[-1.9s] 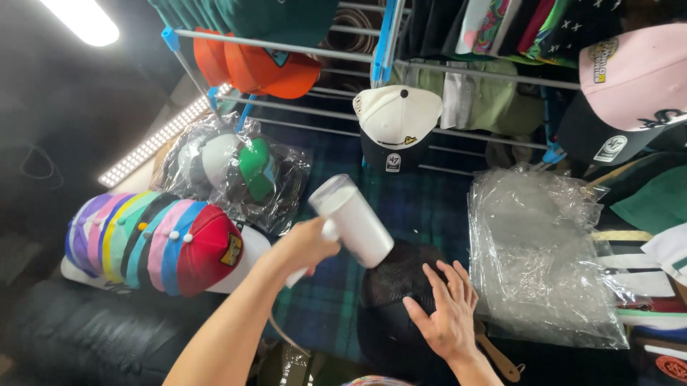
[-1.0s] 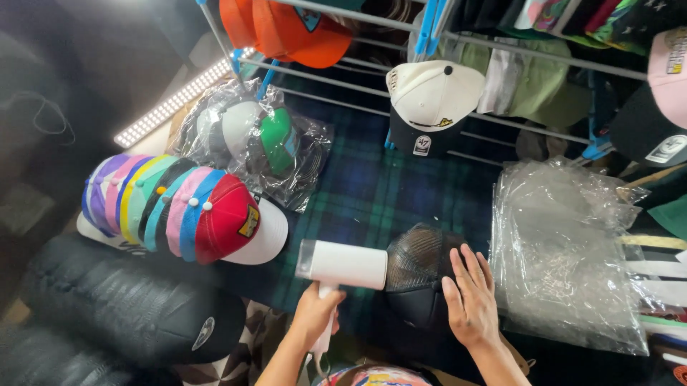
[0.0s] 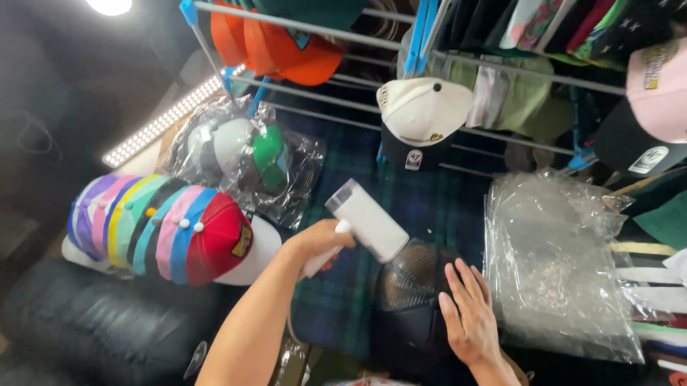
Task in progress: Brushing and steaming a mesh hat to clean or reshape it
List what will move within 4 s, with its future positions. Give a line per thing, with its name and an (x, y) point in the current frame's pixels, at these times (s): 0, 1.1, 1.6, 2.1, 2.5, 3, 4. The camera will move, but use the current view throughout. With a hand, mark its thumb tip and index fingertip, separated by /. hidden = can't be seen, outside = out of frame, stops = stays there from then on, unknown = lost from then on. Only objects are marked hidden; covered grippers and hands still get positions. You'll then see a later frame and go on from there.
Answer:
white handheld steamer: (362, 224) (446, 247) (460, 246) (331, 280) (336, 278) (368, 222) (475, 266)
left hand: (351, 243)/(350, 241) (405, 266)/(400, 263) (421, 268)/(413, 259) (332, 304)/(325, 295) (337, 300)/(330, 299) (355, 243)/(354, 238) (482, 314)/(475, 305)
right hand: (446, 296)/(449, 267) (451, 290)/(459, 264) (456, 292)/(461, 265) (459, 292)/(464, 264) (461, 292)/(465, 266) (460, 292)/(464, 265) (483, 322)/(471, 292)

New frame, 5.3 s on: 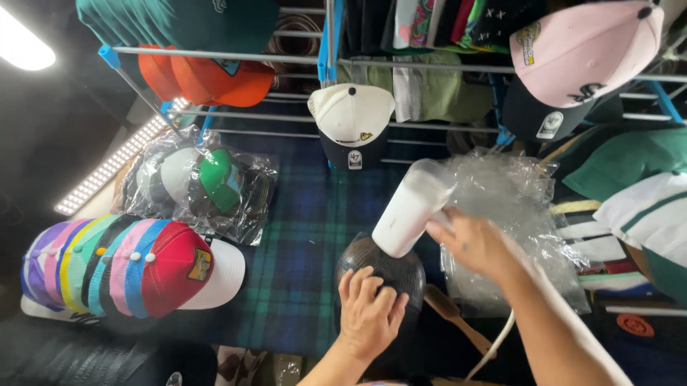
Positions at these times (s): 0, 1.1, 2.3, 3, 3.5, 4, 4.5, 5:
white handheld steamer: (415, 211) (454, 252) (427, 207) (458, 249) (468, 298) (456, 260) (414, 246) (403, 221)
left hand: (405, 295)/(390, 301) (398, 290)/(388, 280) (394, 295)/(383, 262) (394, 292)/(384, 261) (393, 292)/(381, 259) (393, 294)/(367, 263) (389, 296)/(365, 265) (393, 299)/(361, 265)
right hand: (429, 224)/(438, 213) (470, 252)/(467, 270) (436, 221)/(443, 222) (470, 253)/(473, 278) (476, 311)/(462, 324) (458, 296)/(468, 280) (418, 287)/(439, 262) (408, 255)/(427, 228)

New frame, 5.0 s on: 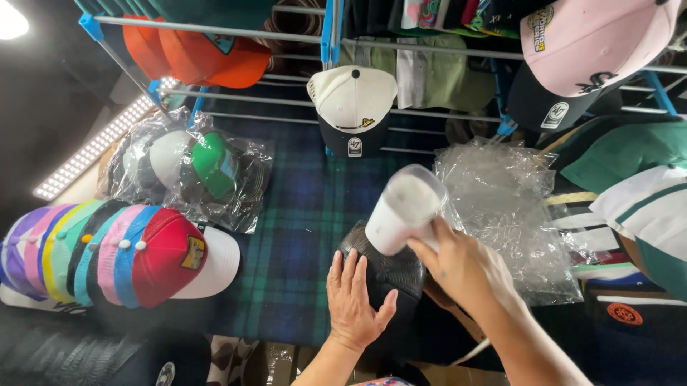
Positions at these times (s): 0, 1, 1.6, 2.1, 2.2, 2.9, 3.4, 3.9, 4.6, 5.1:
white handheld steamer: (407, 213) (444, 233) (475, 250) (434, 360) (437, 369) (332, 353) (457, 350) (377, 367) (385, 365) (422, 365)
left hand: (395, 292)/(363, 258) (393, 295)/(359, 260) (390, 290)/(371, 261) (336, 309)/(347, 315) (339, 311)/(350, 319) (311, 312)/(340, 329) (336, 316)/(346, 324) (336, 317)/(339, 327) (333, 314)/(346, 325) (336, 311)/(350, 320)
right hand: (412, 248)/(431, 221) (459, 232)/(460, 246) (483, 271)/(480, 274) outside/(459, 357) (416, 351)/(415, 321) (355, 377)/(368, 352) (477, 377)/(473, 350) outside/(415, 385) outside/(419, 379) unknown

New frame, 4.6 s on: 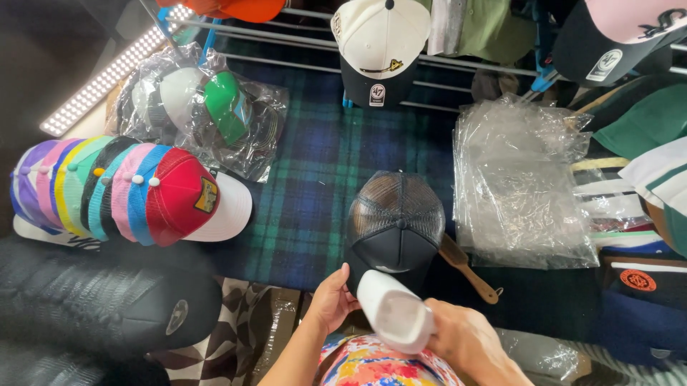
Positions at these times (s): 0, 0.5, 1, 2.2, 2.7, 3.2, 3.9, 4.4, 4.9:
white handheld steamer: (396, 312) (431, 316) (461, 319) (447, 296) (411, 272) (362, 305) (331, 296) (333, 301) (374, 270)

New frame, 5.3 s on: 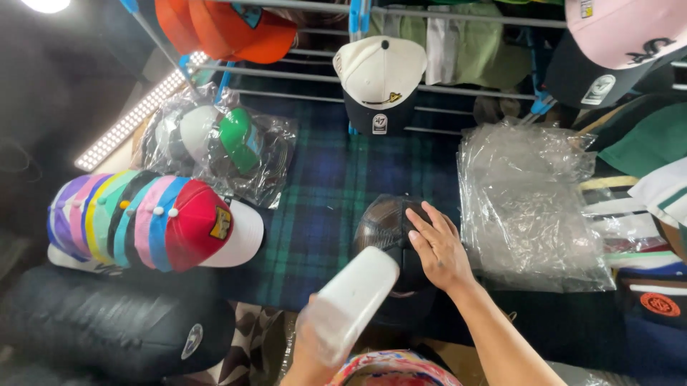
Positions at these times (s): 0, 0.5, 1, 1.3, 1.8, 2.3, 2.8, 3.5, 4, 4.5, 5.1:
white handheld steamer: (348, 305) (373, 203) (407, 193) (425, 188) (313, 249) (338, 202) (408, 165) (316, 237) (400, 169) (393, 182) (457, 217)
left hand: (345, 293)/(331, 303) (372, 235)/(344, 219) (384, 217)/(372, 203) (395, 207)/(386, 195) (319, 271)/(314, 267) (331, 226)/(332, 220) (389, 184)/(384, 185) (317, 261)/(315, 255) (378, 196)/(375, 195) (397, 212)/(374, 196) (413, 283)/(405, 251)
right hand: (413, 235)/(409, 213) (416, 235)/(419, 207) (421, 235)/(427, 210) (431, 233)/(432, 209) (433, 233)/(433, 208) (432, 234)/(433, 209) (437, 236)/(439, 214) (438, 233)/(438, 212) (437, 234)/(437, 213) (432, 245)/(432, 229) (479, 274)/(477, 246)

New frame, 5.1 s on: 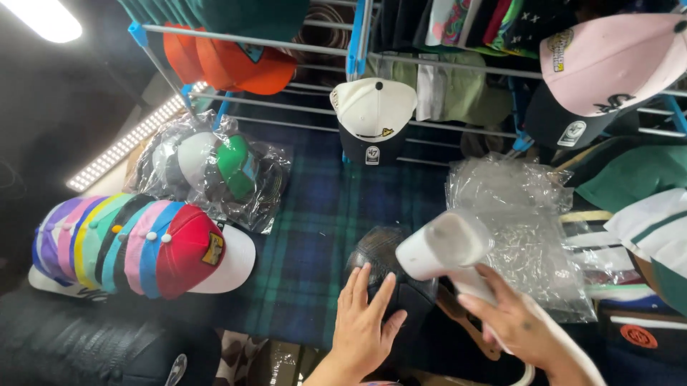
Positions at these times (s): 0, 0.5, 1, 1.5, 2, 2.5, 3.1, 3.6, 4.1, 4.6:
white handheld steamer: (445, 250) (440, 253) (414, 204) (479, 253) (504, 296) (349, 299) (293, 262) (287, 264) stops
wooden brush: (465, 322) (465, 322) (465, 322) (465, 322) (465, 322) (465, 322) (460, 318) (478, 315) (404, 258) (399, 270)
left hand: (403, 315)/(396, 284) (412, 326)/(397, 294) (419, 320)/(412, 294) (417, 320)/(410, 294) (419, 322)/(410, 292) (369, 376)/(359, 361) (302, 277)/(302, 278) (329, 299)/(310, 290) (357, 333)/(354, 330) (385, 329)/(365, 298)
right hand: (468, 307)/(465, 279) (465, 291)/(457, 253) (436, 228)/(440, 205) (505, 276)/(499, 274) (511, 329)/(513, 312) (385, 371)/(394, 331) (469, 349)/(471, 329) (484, 359)/(491, 330) (431, 282)/(421, 257) (433, 297)/(423, 270)

